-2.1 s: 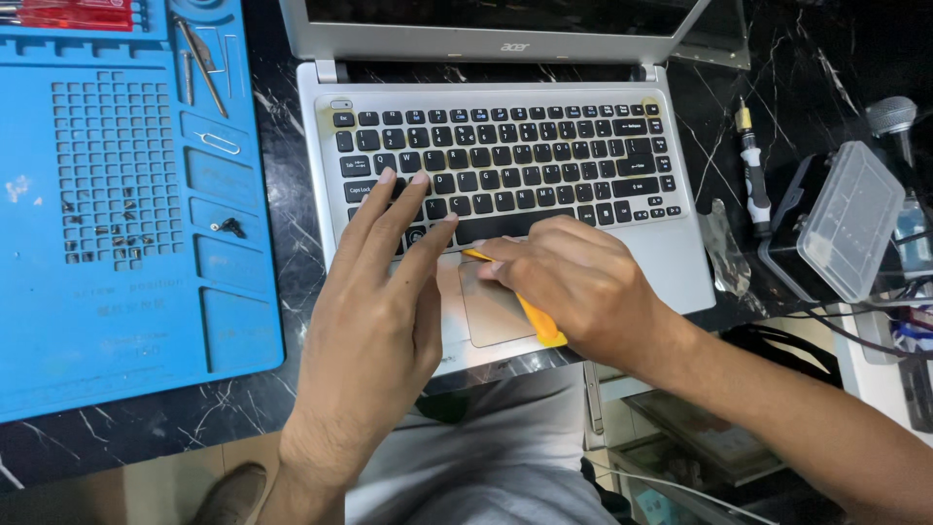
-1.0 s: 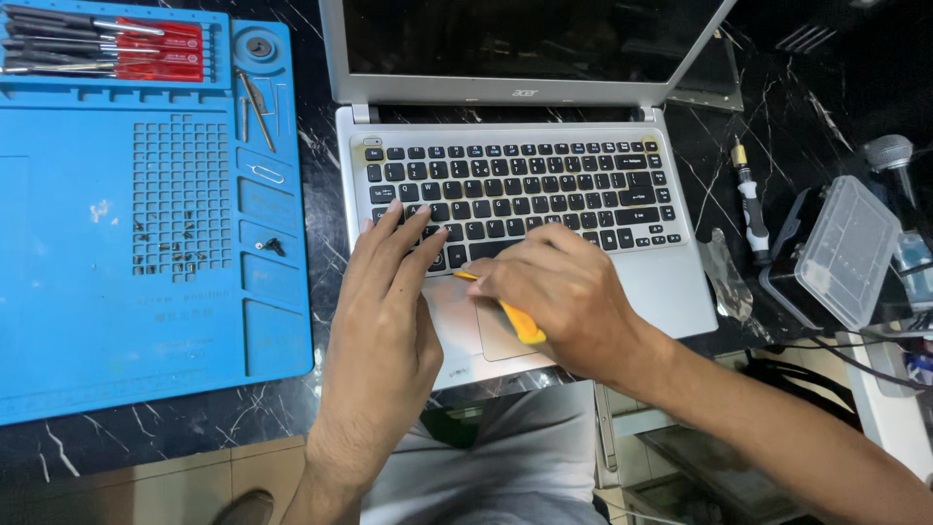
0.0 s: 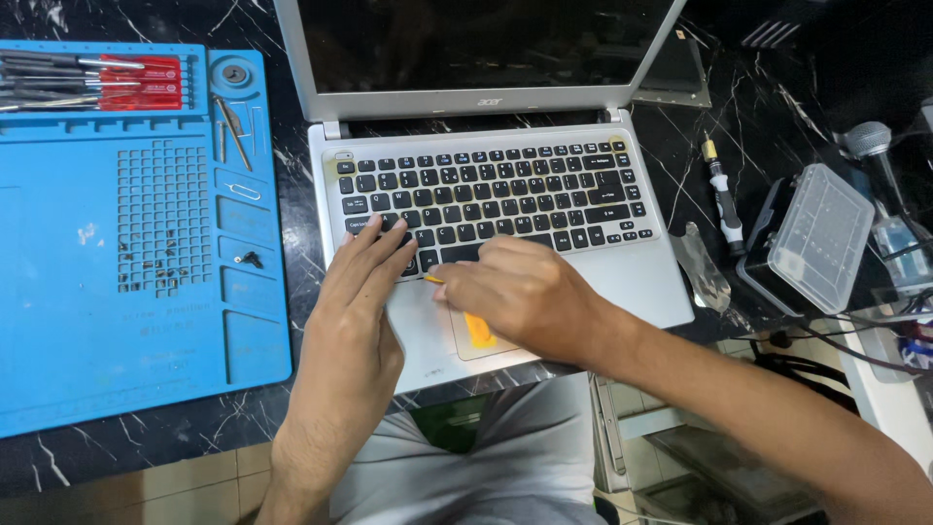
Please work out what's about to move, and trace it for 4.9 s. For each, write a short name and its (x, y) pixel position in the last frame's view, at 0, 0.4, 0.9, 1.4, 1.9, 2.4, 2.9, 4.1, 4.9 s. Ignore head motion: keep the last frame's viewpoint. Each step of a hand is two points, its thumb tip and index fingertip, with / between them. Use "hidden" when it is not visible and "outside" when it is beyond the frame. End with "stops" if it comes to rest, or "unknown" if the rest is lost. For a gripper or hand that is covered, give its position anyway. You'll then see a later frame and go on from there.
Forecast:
orange plastic pry tool: (465, 309) (456, 268) (449, 290) (512, 239) (494, 263) (549, 226) (559, 247) (532, 263) (555, 273)
left hand: (366, 319)/(414, 250) (365, 320)/(411, 251) (362, 334)/(405, 255) (380, 315)/(408, 261) (367, 321)/(413, 261) (366, 321)/(411, 265) (443, 318)/(450, 268) (432, 316)/(447, 268) (430, 315)/(445, 268)
right hand: (438, 296)/(455, 305) (429, 293)/(454, 279) (417, 298)/(437, 295) (482, 266)/(480, 253) (468, 288)/(480, 280) (513, 258)/(523, 246) (533, 274)/(534, 268) (500, 284)/(519, 275) (522, 281)/(527, 284)

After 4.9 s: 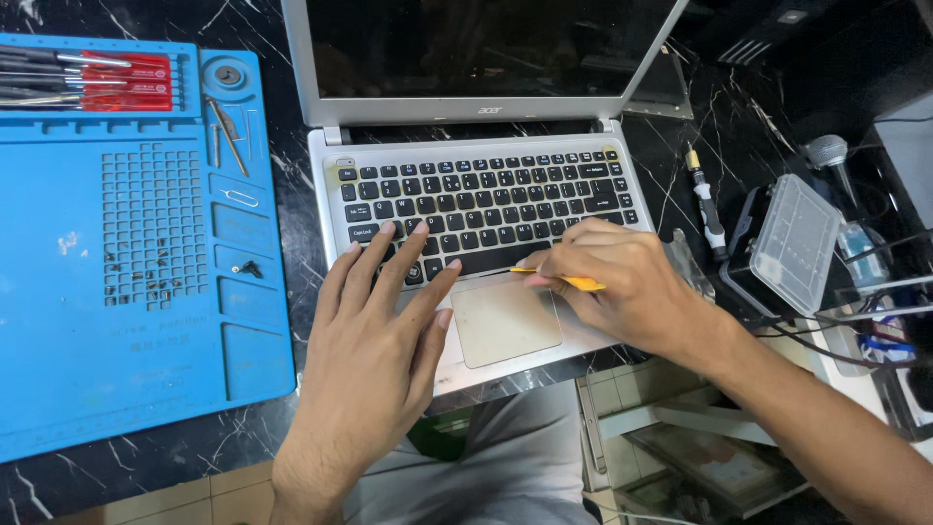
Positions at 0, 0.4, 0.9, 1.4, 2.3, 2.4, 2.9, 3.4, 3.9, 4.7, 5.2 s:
orange plastic pry tool: (564, 279) (562, 308) (563, 260) (536, 258) (536, 334) (535, 346) (511, 347) (522, 344) (529, 317) (534, 279) (539, 268)
left hand: (445, 322)/(458, 275) (449, 324)/(458, 277) (440, 324)/(457, 274) (440, 322)/(457, 273) (480, 287)/(473, 290) (489, 285)/(472, 292) (482, 284)/(459, 286) (468, 283)/(470, 274) (475, 283)/(469, 277) (474, 280)/(466, 294) (466, 289)/(468, 298)
right hand: (531, 287)/(537, 290) (534, 305)/(528, 302) (534, 287)/(548, 278) (509, 286)/(531, 272) (513, 301)/(531, 319) (518, 308)/(524, 318) (516, 313)/(524, 338) (522, 327)/(517, 328) (567, 321)/(530, 307) (537, 288)/(550, 289) (523, 294)/(534, 290)

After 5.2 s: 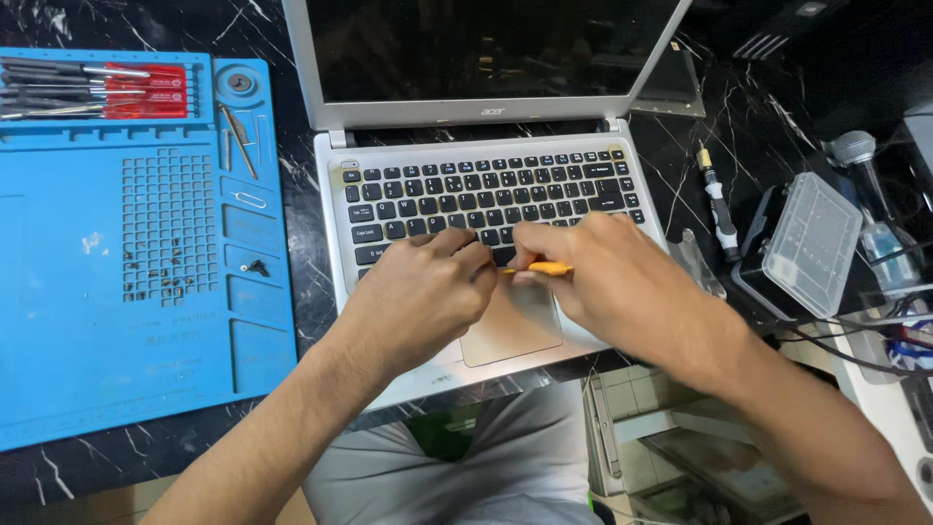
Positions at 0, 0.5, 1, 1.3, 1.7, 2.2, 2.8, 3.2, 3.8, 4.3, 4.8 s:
orange plastic pry tool: (539, 267) (552, 270) (562, 245) (576, 267) (609, 221) (651, 211) (572, 311) (564, 269) (563, 310) (555, 302) (554, 277)
left hand: (468, 288)/(470, 296) (467, 284)/(475, 291) (469, 285)/(474, 288) (474, 282)/(486, 279) (519, 277)/(520, 277) (516, 284)/(529, 266) (497, 290)/(529, 239) (510, 286)/(532, 246) (486, 288)/(514, 252) (481, 294)/(517, 250) (477, 296)/(510, 251)
right hand: (523, 292)/(533, 289) (537, 286)/(549, 288) (541, 277)/(568, 276) (585, 277)/(580, 284) (647, 241)/(629, 238) (634, 239)/(629, 240) (572, 307)/(550, 299) (551, 297)/(547, 279) (567, 299)/(546, 297) (586, 292)/(552, 296) (610, 286)/(572, 283)

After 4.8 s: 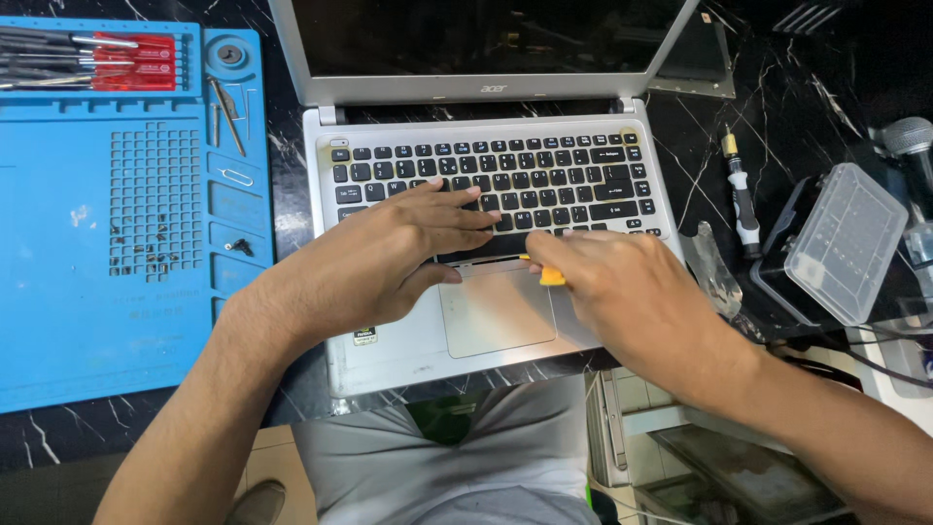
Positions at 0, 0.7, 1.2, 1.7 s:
orange plastic pry tool: (544, 270) (567, 248) (527, 322) (579, 254)
right hand: (603, 282)/(562, 277) (558, 269)/(564, 269) (554, 295)/(544, 317) (561, 271)/(562, 274)

